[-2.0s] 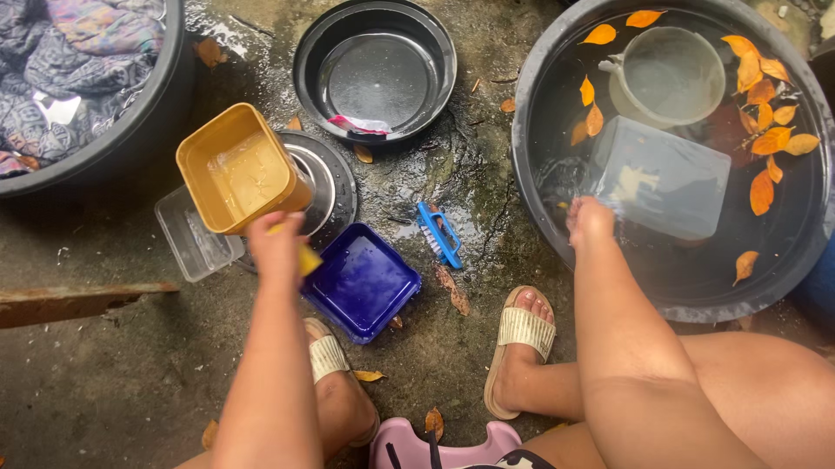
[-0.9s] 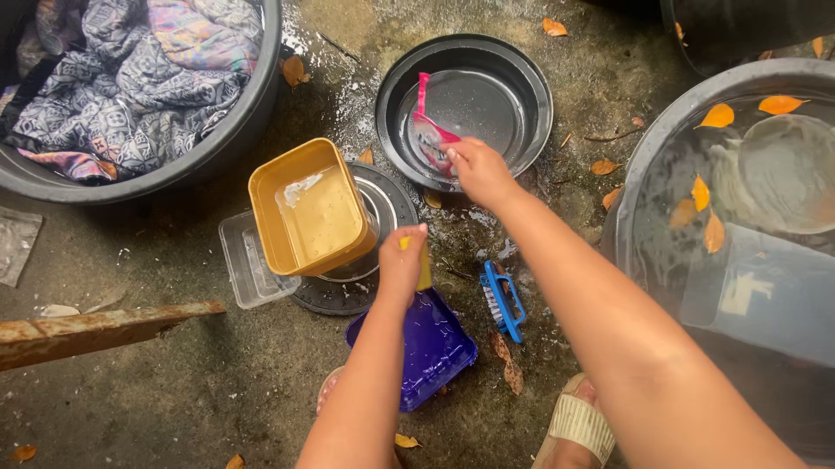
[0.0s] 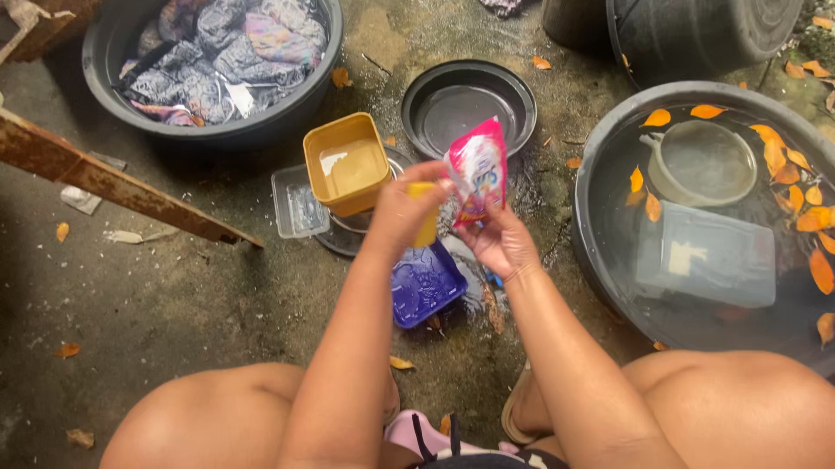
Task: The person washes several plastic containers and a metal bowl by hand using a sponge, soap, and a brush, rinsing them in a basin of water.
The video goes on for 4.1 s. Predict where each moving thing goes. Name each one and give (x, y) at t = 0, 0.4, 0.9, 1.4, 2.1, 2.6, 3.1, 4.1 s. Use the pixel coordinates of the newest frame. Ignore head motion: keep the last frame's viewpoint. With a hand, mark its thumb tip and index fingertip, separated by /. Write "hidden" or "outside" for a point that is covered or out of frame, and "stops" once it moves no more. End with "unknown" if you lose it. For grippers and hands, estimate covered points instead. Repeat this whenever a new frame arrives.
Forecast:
yellow sponge: (424, 215) (441, 232) (443, 246) (442, 239) (444, 217) (418, 205) (423, 216) (461, 240)
pink detergent sachet: (478, 172) (465, 191) (448, 204) (455, 200) (560, 210) (674, 413) outside outside
left hand: (442, 185)/(440, 178) (419, 193)/(434, 194) (425, 204)/(442, 204) (420, 203)/(440, 204) (434, 172)/(455, 188) (407, 165)/(429, 184) (417, 174)/(436, 196) (457, 197)/(471, 217)
right hand: (487, 201)/(479, 188) (489, 215)/(490, 198) (471, 224)/(479, 208) (477, 224)/(476, 211) (513, 232)/(515, 205) unknown

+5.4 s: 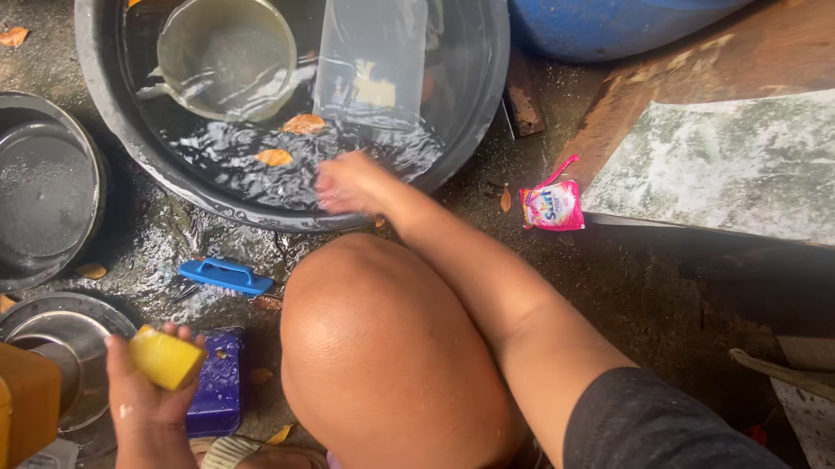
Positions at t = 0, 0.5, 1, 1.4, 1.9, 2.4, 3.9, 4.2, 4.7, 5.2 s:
yellow sponge: (166, 357) (211, 332) (201, 362) (196, 358) (199, 356) (188, 365) (193, 367) (192, 369) (192, 368) (172, 355)
pink detergent sachet: (552, 206) (552, 206) (555, 209) (546, 185) (538, 168) (546, 210) (555, 227) (550, 220) (546, 215) hidden
left hand: (110, 342)/(154, 331) (165, 298)/(203, 296) (155, 333)/(193, 330) (148, 328)/(189, 324) (148, 329)/(191, 325) (136, 337)/(178, 333) (145, 338)/(186, 334) (142, 340)/(183, 336) (139, 342)/(182, 337) (95, 353)/(144, 331)
right hand: (319, 173)/(321, 188) (458, 230)/(458, 235) (557, 222)/(553, 222) (549, 199)/(544, 189) (541, 184)/(529, 177) (552, 223)/(545, 222) (558, 243)/(558, 238) (554, 236)/(547, 232) (509, 248)/(509, 252) (363, 152)/(364, 160)

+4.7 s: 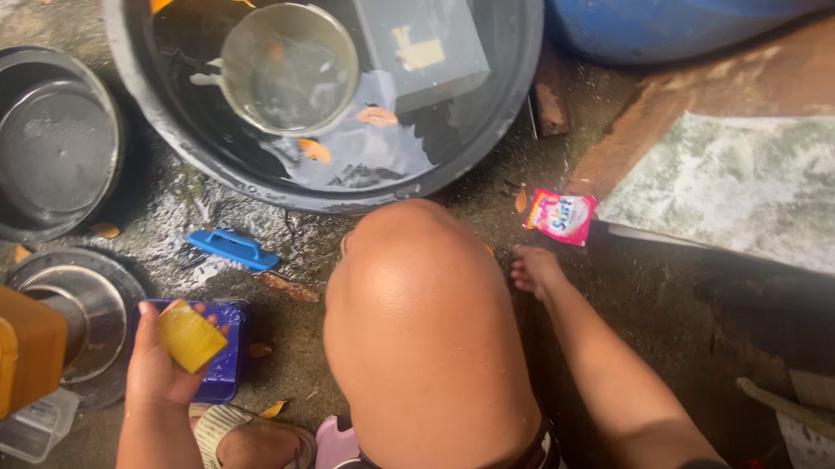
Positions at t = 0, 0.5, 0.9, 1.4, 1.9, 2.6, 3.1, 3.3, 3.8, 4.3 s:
yellow sponge: (190, 336) (171, 322) (177, 391) (232, 343) (286, 322) (280, 306) (276, 294) stops
purple square plastic container: (202, 354) (202, 354) (202, 354) (214, 344) (250, 302) (259, 301) (228, 308) (233, 299) (239, 334) (239, 334)
yellow plastic tub: (29, 349) (29, 349) (29, 349) (29, 349) (29, 349) (29, 349) (29, 349) (29, 349) (5, 338) outside
blue scrub brush: (232, 248) (232, 248) (232, 248) (232, 248) (232, 248) (216, 239) (218, 250) (231, 243) (226, 258) (226, 258)
left hand: (138, 306)/(182, 304) (94, 314)/(145, 296) (129, 377)/(158, 365) (175, 362)/(163, 370) (230, 337)/(229, 338) (244, 331)/(244, 323) (213, 329)/(219, 326) (220, 329)/(225, 327) (93, 351)/(68, 350) (32, 358)/(25, 359)
right hand: (519, 245)/(518, 249) (379, 133)/(379, 141) (296, 197)/(307, 214) (243, 329)/(228, 317) (269, 314)/(268, 298) (252, 298)/(265, 282) (272, 311)/(269, 286) (270, 315)/(266, 302) (295, 322)/(278, 317) (293, 310)/(264, 300)

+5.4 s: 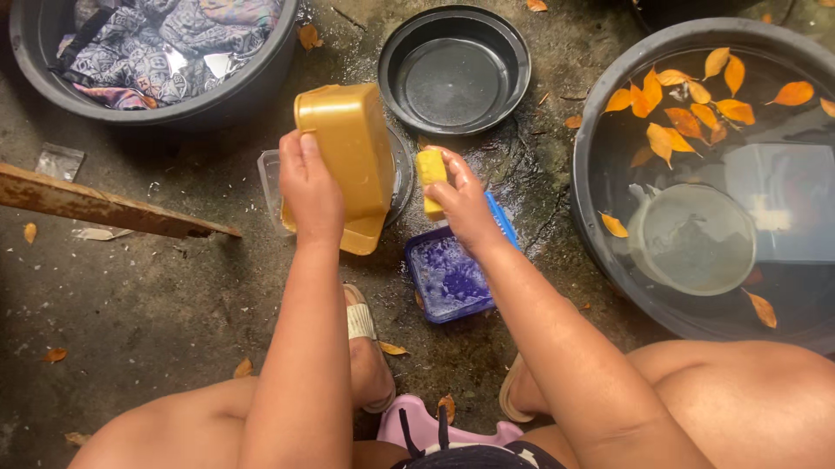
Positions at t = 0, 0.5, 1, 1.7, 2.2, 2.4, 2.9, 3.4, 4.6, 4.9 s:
yellow sponge: (432, 180) (428, 168) hidden hidden hidden (478, 127) (457, 104) (463, 97) stops
yellow plastic tub: (343, 156) (432, 220) (450, 246) (435, 225) (458, 246) (493, 194) (476, 158) (483, 148) (485, 144) (489, 137)
yellow plastic tub: (346, 228) (332, 190) stops
large bunch of orange leaves: (672, 115) (672, 115) (672, 115) (672, 115) (672, 115) (672, 115) (672, 115) (670, 56) outside hidden
left hand: (308, 139)/(316, 135) (409, 184)/(418, 180) (452, 194)/(444, 206) (380, 157)/(386, 191) (447, 164)/(441, 177) (482, 122)/(475, 126) (461, 89)/(456, 93) (463, 81)/(461, 88) (461, 87)/(463, 101) (465, 83)/(460, 95)
right hand: (433, 190)/(430, 155) (424, 190)/(422, 153) (460, 179)/(455, 178) (481, 163)/(484, 183) (452, 150)/(454, 142) (524, 70)/(508, 54) (735, 85)/(778, 89) (650, 67)/(657, 70) outside outside

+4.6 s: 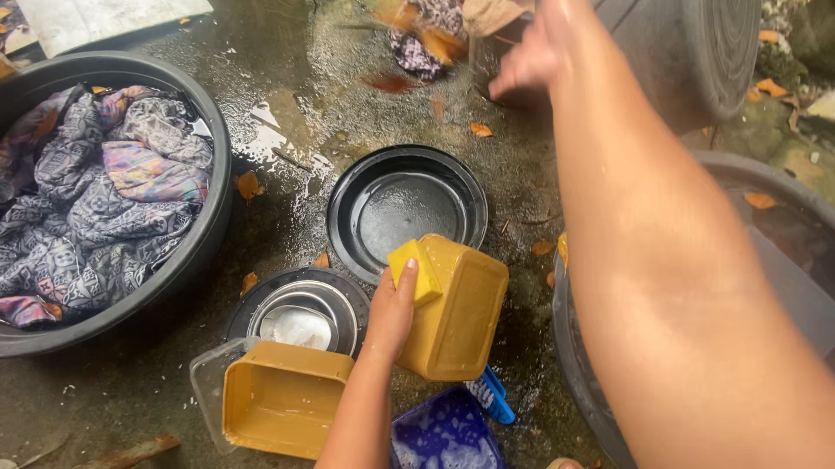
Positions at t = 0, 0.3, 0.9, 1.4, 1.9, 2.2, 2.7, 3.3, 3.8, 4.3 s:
yellow sponge: (414, 271) (412, 262) (434, 261) (432, 264) (447, 268) (444, 277) (428, 285) (450, 300) (457, 304) (445, 298)
yellow plastic tub: (447, 309) (451, 296) (467, 298) (465, 298) (478, 301) (471, 310) (461, 315) (479, 334) (487, 341) (478, 337)
small bunch of orange leaves: hidden hidden (711, 187) (623, 203) (574, 224) (581, 253) (454, 72) hidden hidden hidden
few yellow-orange leaves: hidden hidden hidden hidden hidden hidden hidden (622, 405) (625, 421) (537, 179)
left hand: (409, 264)/(416, 263) (413, 256)/(411, 255) (431, 253)/(434, 251) (431, 255)/(435, 251) (444, 262)/(445, 257) (442, 269)/(439, 264) (426, 278)/(426, 278) (448, 295)/(449, 283) (459, 298)/(459, 289) (444, 294)/(444, 279)
right hand: outside/(535, 37) (622, 28)/(603, 40) (818, 147)/(781, 166) (642, 160)/(638, 167) (569, 216)/(584, 211) (579, 256)/(587, 245) (575, 30)/(542, 45) (649, 335)/(667, 321) (624, 443)/(607, 411) (614, 219)/(614, 204)

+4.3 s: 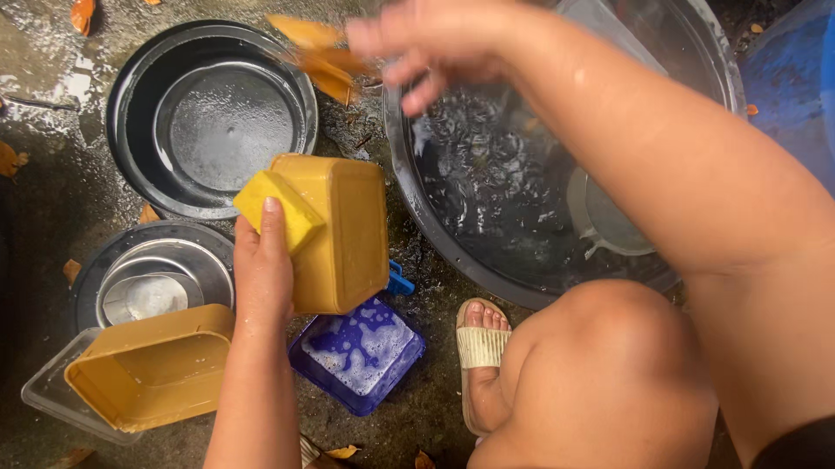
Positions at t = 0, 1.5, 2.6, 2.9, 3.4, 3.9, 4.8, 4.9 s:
yellow sponge: (278, 211) (288, 281) (303, 300) (298, 281) (296, 301) hidden hidden hidden
yellow plastic tub: (330, 234) (336, 352) (307, 335) (322, 309) (315, 333) (289, 354) (325, 325) (302, 329)
left hand: (269, 205)/(274, 195) (271, 289)/(296, 299) (228, 296)/(259, 310) (257, 283)/(266, 297) (210, 305)/(249, 313) (252, 298)/(264, 315) (269, 289)/(280, 300) (238, 293)/(265, 306)
right hand: (391, 63)/(394, 53) (290, 290)/(275, 269) (285, 276)/(296, 267) (273, 262)/(300, 267) (279, 287)/(271, 275) (254, 296)/(256, 283) (252, 281)/(262, 270) (244, 296)/(237, 286)

